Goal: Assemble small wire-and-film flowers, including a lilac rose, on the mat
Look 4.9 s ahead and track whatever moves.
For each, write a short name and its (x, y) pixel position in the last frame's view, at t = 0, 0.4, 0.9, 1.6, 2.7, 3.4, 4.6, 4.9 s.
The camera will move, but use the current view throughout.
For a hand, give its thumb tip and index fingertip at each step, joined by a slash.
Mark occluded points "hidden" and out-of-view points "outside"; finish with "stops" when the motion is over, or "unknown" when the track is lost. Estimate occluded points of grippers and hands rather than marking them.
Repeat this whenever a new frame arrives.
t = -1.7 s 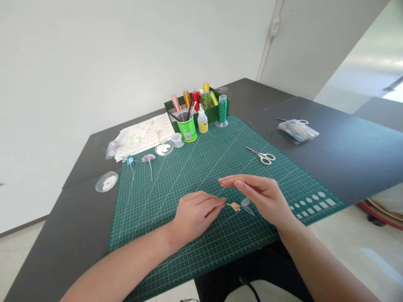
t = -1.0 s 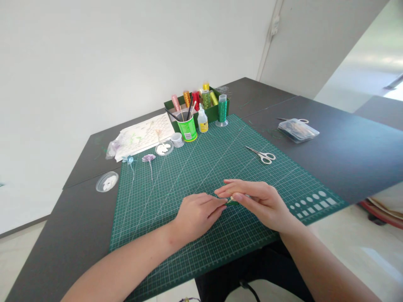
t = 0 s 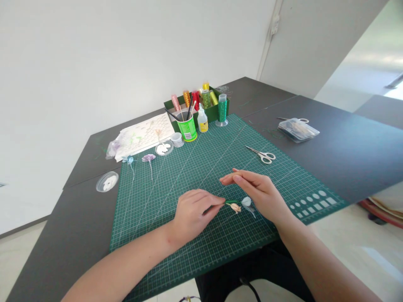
green-stemmed sprig with peach and pale blue flowers: (235, 206) (234, 207) (234, 210) (230, 202) (213, 179) (223, 187) (229, 200) (232, 200)
left hand: (224, 204)/(225, 203) (224, 204)/(224, 204) (222, 205)/(222, 207) (217, 199)/(220, 202) (210, 185)/(211, 187) (211, 188)/(216, 187) (220, 201)/(222, 201) (220, 201)/(224, 200)
right hand: (231, 177)/(222, 183) (233, 176)/(223, 185) (231, 179)/(220, 188) (232, 174)/(225, 175) (223, 188)/(218, 190) (219, 213)/(212, 216) (229, 195)/(218, 196) (228, 186)/(218, 185)

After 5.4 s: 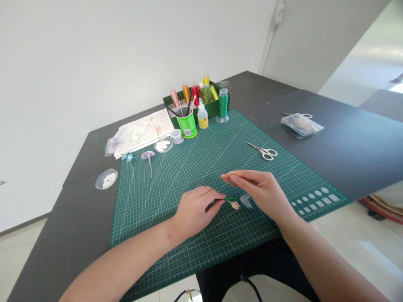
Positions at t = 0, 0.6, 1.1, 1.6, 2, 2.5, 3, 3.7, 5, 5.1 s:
green-stemmed sprig with peach and pale blue flowers: (234, 203) (237, 203) (235, 200) (224, 186) (219, 178) (215, 174) (231, 198) (251, 239) (216, 178) (214, 176)
left hand: (223, 200)/(225, 199) (223, 202)/(225, 200) (220, 199)/(226, 195) (212, 190)/(217, 185) (209, 183)/(213, 177) (205, 179)/(209, 174) (213, 198)/(222, 193) (229, 229)/(241, 228) (205, 183)/(210, 178) (204, 182)/(208, 177)
right hand: (229, 177)/(222, 177) (232, 173)/(232, 181) (232, 173)/(232, 181) (221, 193)/(221, 190) (220, 202)/(217, 202) (220, 199)/(218, 204) (224, 184)/(223, 189) (233, 173)/(227, 167) (225, 185)/(219, 187) (224, 188)/(218, 191)

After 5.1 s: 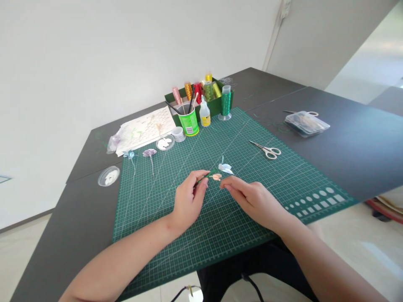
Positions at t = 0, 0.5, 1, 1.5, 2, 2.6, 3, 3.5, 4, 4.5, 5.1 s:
green-stemmed sprig with peach and pale blue flowers: (216, 174) (224, 182) (234, 198) (236, 200) (238, 200) (242, 206) (244, 209) (243, 207) (244, 209) (239, 204) (216, 177)
left hand: (205, 180)/(209, 175) (214, 184)/(216, 182) (223, 197)/(225, 194) (224, 202)/(226, 199) (225, 205)/(228, 205) (226, 215)/(231, 214) (229, 216)/(232, 216) (228, 215)/(231, 214) (227, 216)/(231, 215) (223, 209)/(226, 212) (216, 187)/(213, 185)
right hand: (226, 187)/(219, 189) (230, 201)/(221, 202) (233, 185)/(223, 182) (232, 179)/(225, 179) (234, 180)/(228, 183) (236, 180)/(232, 184) (235, 182)/(231, 185) (235, 178)/(231, 182) (232, 180)/(227, 183) (231, 182)/(227, 184) (226, 186)/(222, 190)

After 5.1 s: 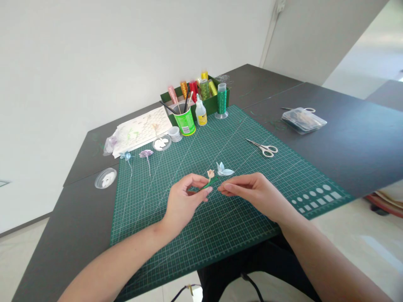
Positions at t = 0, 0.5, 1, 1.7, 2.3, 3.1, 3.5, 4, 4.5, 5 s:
green-stemmed sprig with peach and pale blue flowers: (212, 177) (205, 172) (211, 178) (212, 177) (218, 204) (232, 209) (235, 211) (232, 202) (216, 184) (211, 176)
left hand: (212, 188)/(209, 185) (212, 184)/(201, 182) (219, 191)/(206, 187) (218, 187)/(205, 185) (222, 208)/(218, 211) (220, 212)/(226, 213) (220, 207)/(225, 208) (221, 206)/(222, 201) (211, 189)/(213, 189) (211, 185)/(210, 184)
right hand: (222, 187)/(218, 190) (236, 169)/(230, 158) (223, 184)/(216, 166) (219, 197)/(216, 205) (223, 202)/(216, 204) (223, 186)/(218, 188) (224, 183)/(220, 185) (225, 182)/(220, 183) (221, 186)/(228, 200) (220, 187)/(219, 194)

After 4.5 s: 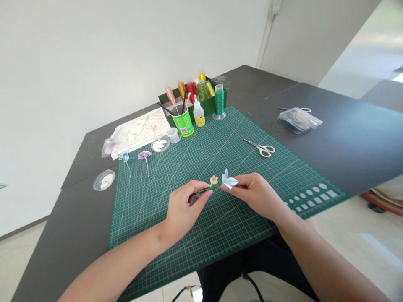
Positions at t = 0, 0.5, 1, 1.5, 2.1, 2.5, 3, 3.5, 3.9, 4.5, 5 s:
green-stemmed sprig with peach and pale blue flowers: (215, 185) (209, 177) (198, 170) (205, 174) (213, 181) (210, 179) (220, 192) (220, 204) (227, 206) (233, 215) (231, 213)
left hand: (210, 190)/(211, 190) (210, 185)/(208, 185) (203, 176)/(198, 179) (210, 181)/(203, 184) (216, 191)/(209, 192) (213, 187)/(206, 188) (220, 201)/(215, 202) (224, 212)/(223, 211) (223, 216)/(221, 214) (227, 223)/(224, 222) (227, 221)/(221, 222)
right hand: (219, 187)/(226, 201) (218, 188)/(217, 195) (232, 171)/(231, 179) (219, 185)/(214, 170) (214, 200)/(207, 187) (221, 191)/(217, 195) (221, 199)/(221, 207) (220, 202)/(217, 210) (220, 195)/(217, 202) (224, 175)/(219, 189) (222, 183)/(219, 188)

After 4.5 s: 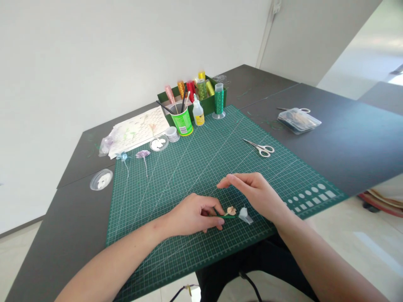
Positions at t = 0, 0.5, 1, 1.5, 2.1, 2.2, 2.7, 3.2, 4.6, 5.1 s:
green-stemmed sprig with peach and pale blue flowers: (231, 215) (229, 213) (228, 214) (229, 216) (224, 203) (221, 200) (226, 206) (230, 220) (209, 178) (222, 195)
left hand: (225, 223)/(223, 222) (225, 222)/(220, 223) (225, 223)/(221, 222) (222, 226)/(222, 225) (219, 214)/(220, 213) (217, 211)/(219, 210) (220, 218)/(222, 217) (223, 231)/(225, 231) (205, 188)/(206, 187) (210, 201)/(215, 200)
right hand: (222, 175)/(217, 189) (220, 183)/(217, 188) (219, 184)/(218, 187) (219, 188)/(214, 189) (218, 190)/(214, 185) (218, 192)/(214, 187) (219, 187)/(219, 190) (218, 190)/(215, 194) (223, 201)/(221, 206) (228, 190)/(222, 194)

